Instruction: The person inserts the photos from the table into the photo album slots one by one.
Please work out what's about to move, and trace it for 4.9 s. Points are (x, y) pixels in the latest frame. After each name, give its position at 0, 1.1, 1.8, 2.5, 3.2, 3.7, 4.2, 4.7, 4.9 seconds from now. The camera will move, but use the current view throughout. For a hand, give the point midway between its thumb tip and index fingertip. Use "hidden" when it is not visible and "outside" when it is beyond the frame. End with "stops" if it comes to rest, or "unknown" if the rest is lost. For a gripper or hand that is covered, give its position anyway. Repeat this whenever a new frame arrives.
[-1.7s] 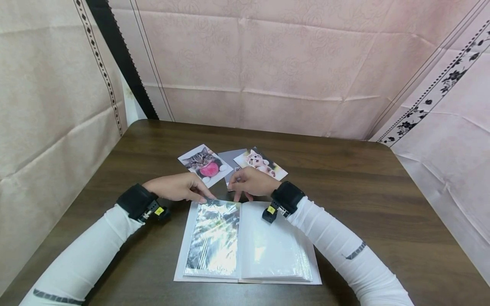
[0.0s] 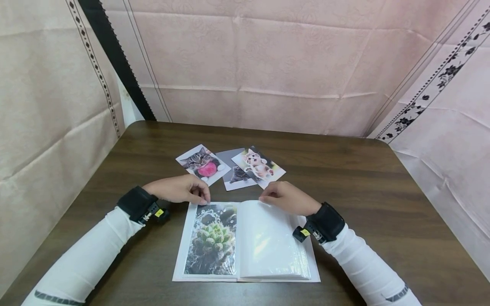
photo of tabby cat with pink heart: (203, 165) (203, 165) (203, 163) (204, 158) (223, 163) (231, 165) (234, 168) stops
left hand: (206, 201) (183, 160) (182, 159) (183, 148) (202, 152) (210, 154) (213, 156) stops

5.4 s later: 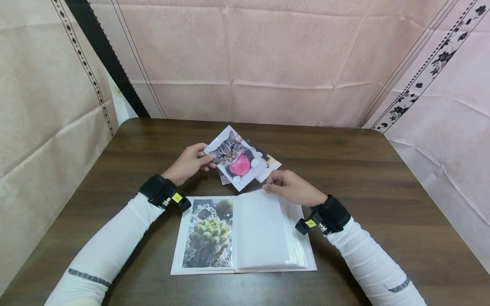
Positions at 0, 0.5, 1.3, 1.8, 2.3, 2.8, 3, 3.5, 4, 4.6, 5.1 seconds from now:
photo of tabby cat with pink heart: (235, 158) (239, 158) (239, 162) (241, 163) (242, 165) (242, 167) (243, 168) (245, 169) (246, 173) (248, 175) (249, 178)
left hand: (212, 154) (216, 157) (218, 160) (221, 156) (224, 157) (224, 158) (225, 158) (229, 152) (231, 154) (234, 156) (235, 158)
right hand: (263, 189) (261, 187) (266, 183) stops

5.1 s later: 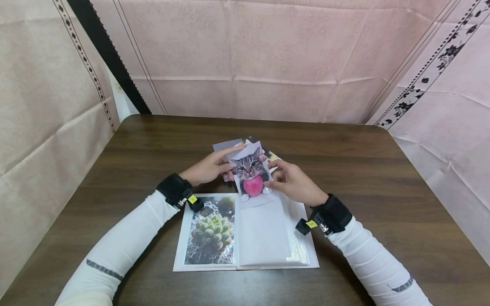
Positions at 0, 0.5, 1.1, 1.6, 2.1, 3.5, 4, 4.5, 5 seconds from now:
photo of tabby cat with pink heart: (251, 175) (252, 178) (254, 189) (255, 194) (256, 197) (256, 204) (257, 208) (257, 212) (256, 217)
left hand: (237, 155) (239, 158) (241, 165) (243, 169) (243, 171) (244, 175) (245, 178) (245, 182) (246, 184)

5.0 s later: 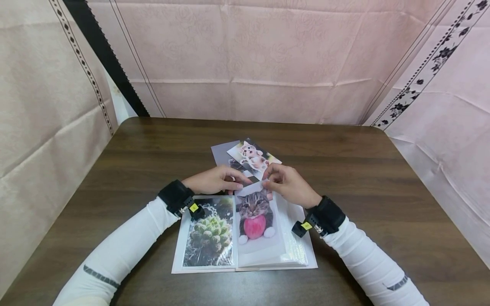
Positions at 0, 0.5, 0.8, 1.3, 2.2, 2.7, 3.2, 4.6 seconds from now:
left hand: (245, 186) (243, 188) (243, 189) (244, 191) (248, 184) (240, 186) (234, 181) (210, 197)

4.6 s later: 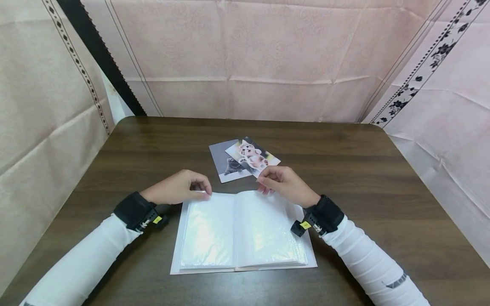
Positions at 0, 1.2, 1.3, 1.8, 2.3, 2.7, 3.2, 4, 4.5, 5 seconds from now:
photo of white kitten: (253, 157) (253, 157) (253, 157) (250, 157) (250, 155) (250, 155) (253, 150) (240, 152) (238, 160) (236, 161)
right hand: (257, 182) (259, 158) (256, 156) (250, 153) (251, 152) (253, 149) (258, 140) (250, 144) (247, 152) (246, 154)

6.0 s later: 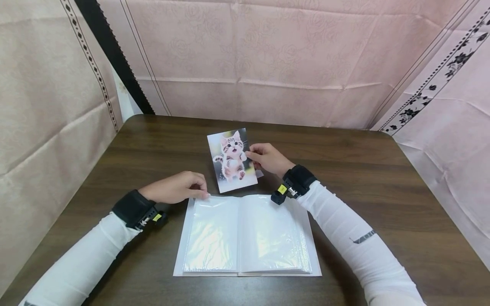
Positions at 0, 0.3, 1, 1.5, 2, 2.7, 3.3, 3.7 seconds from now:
photo of white kitten: (232, 160) (227, 163) (219, 167) (216, 169) (215, 171) (216, 173) (217, 174) (219, 176)
right hand: (244, 157) (239, 158) (231, 163) (229, 166) (229, 171) (229, 172) (225, 153) (228, 155)

